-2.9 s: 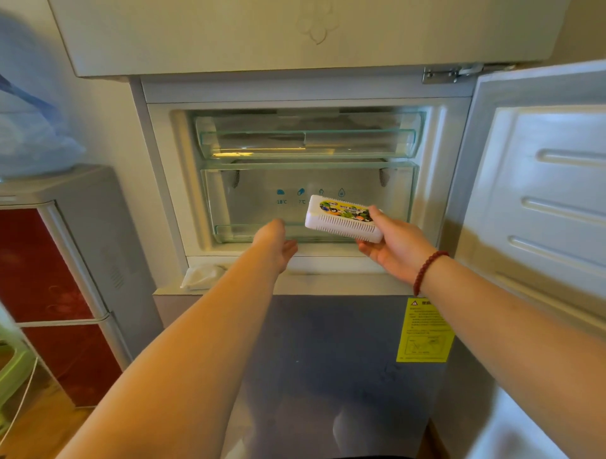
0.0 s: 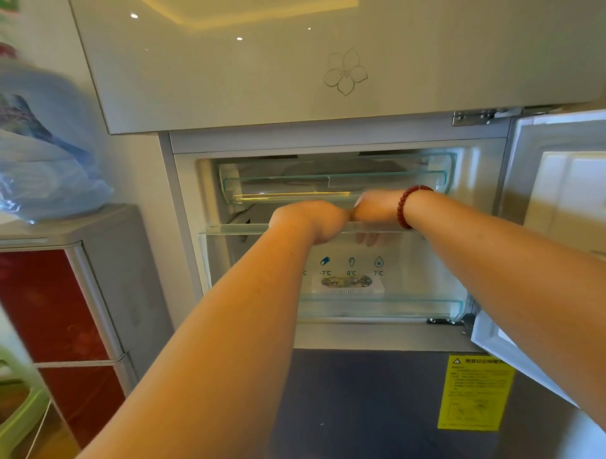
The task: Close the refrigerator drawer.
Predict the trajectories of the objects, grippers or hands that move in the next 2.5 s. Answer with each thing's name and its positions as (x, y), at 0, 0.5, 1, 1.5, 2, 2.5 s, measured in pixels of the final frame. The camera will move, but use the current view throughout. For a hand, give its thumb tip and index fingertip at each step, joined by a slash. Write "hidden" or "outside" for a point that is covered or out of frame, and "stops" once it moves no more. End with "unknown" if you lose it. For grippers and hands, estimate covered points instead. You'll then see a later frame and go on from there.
large clear plastic refrigerator drawer: (336, 271) (335, 271) (335, 265) (335, 251) (334, 245) (332, 245)
left hand: (332, 212)/(331, 230) (331, 217)/(321, 240) (348, 241)/(328, 216) (351, 230)/(326, 194) (347, 227)/(324, 191) (335, 289)/(321, 287)
right hand: (348, 217)/(353, 232) (392, 248)/(393, 221) (387, 240)/(391, 203) (377, 227)/(381, 195) stops

